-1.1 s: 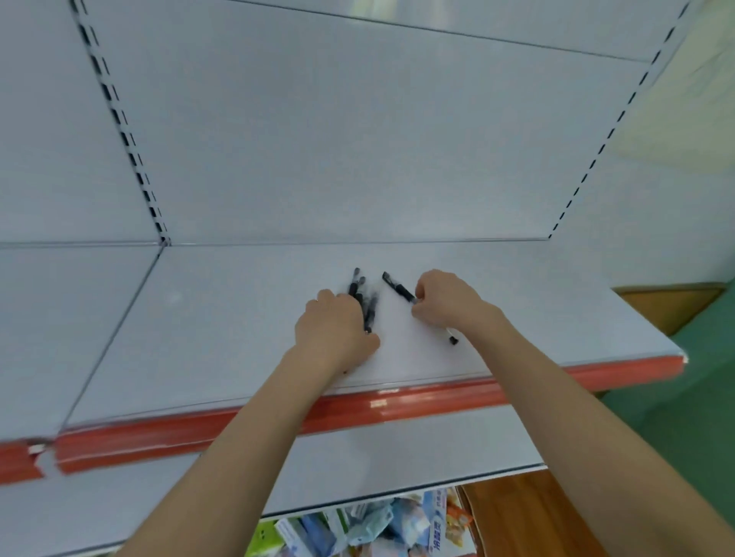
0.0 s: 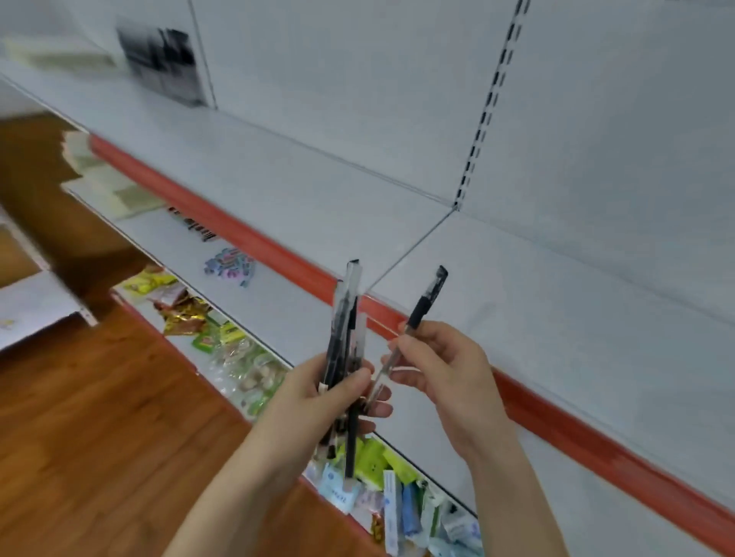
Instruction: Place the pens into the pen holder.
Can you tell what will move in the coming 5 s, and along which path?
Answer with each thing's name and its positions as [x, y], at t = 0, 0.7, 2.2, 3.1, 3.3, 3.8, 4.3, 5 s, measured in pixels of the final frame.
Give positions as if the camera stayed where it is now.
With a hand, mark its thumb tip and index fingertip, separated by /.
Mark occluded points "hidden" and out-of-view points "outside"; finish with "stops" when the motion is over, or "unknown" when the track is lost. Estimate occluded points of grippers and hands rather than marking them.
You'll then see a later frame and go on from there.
black-capped gel pen: [408, 331] [36, 274] [62, 55] [162, 34] [155, 29] [166, 55] hidden hidden
clear-capped black pen: [354, 396] outside outside [87, 70] [92, 66] [87, 61] [94, 50] [149, 53]
black-capped gel pen: hidden outside outside [92, 56] [97, 52] [93, 45] [88, 46] [85, 49]
clear-capped black pen: [338, 339] outside outside [89, 51] [95, 46] [88, 43] [84, 44] [78, 46]
left hand: [372, 369]/[377, 364] outside outside [92, 59]/[97, 59] [96, 55]/[102, 57] [89, 52]/[96, 52] [86, 55]/[87, 53] [82, 56]/[83, 53]
right hand: [395, 339]/[392, 334] [34, 244]/[41, 242] [60, 36]/[65, 36] [160, 18]/[165, 18] [155, 11]/[156, 10] [160, 44]/[174, 47] [103, 27]/[99, 29] [146, 36]/[155, 43]

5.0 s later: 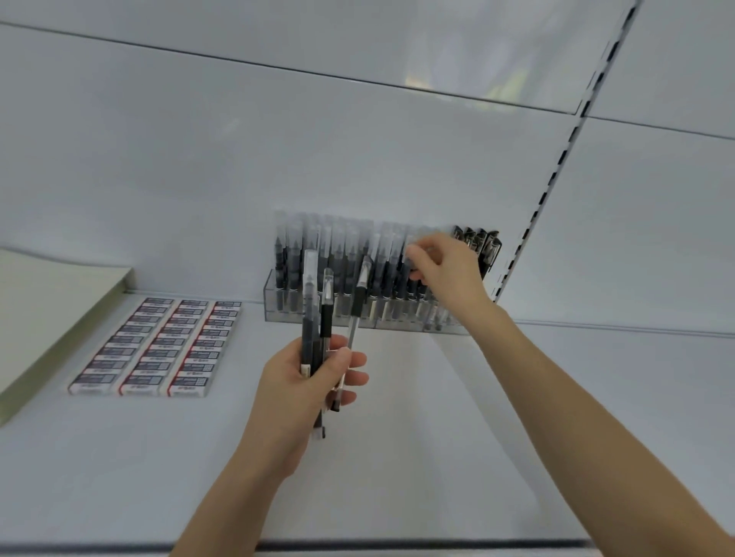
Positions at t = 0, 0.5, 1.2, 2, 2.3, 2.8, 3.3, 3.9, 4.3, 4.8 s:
black-capped gel pen: [351, 328] [401, 330] [488, 261] hidden hidden hidden hidden hidden hidden hidden
black-capped gel pen: [325, 345] [371, 340] [384, 332] [459, 338] [524, 265] [484, 282] hidden hidden hidden hidden
clear-capped black pen: hidden hidden hidden [413, 336] [394, 334] [395, 345] [420, 350] [433, 252] [427, 267] hidden
clear-capped black pen: [308, 324] [356, 320] [369, 319] [407, 328] [385, 331] [371, 328] [395, 334] [349, 337] [352, 335] [375, 334]
left hand: [344, 348]/[350, 341] [390, 345]/[387, 341] [391, 339]/[402, 332] [431, 354]/[429, 354] [397, 345]/[408, 352] [388, 348]/[399, 347] [412, 355]/[422, 353] [343, 348]/[358, 355] [348, 349]/[358, 358] [371, 347]/[378, 352]
right hand: [407, 246]/[408, 251] [421, 289]/[419, 291] [504, 237]/[511, 233] [487, 295]/[484, 296] [556, 236]/[561, 233] [494, 262]/[498, 259] [440, 301]/[434, 310] [447, 215]/[444, 212] [434, 229]/[430, 229] [435, 272]/[426, 282]

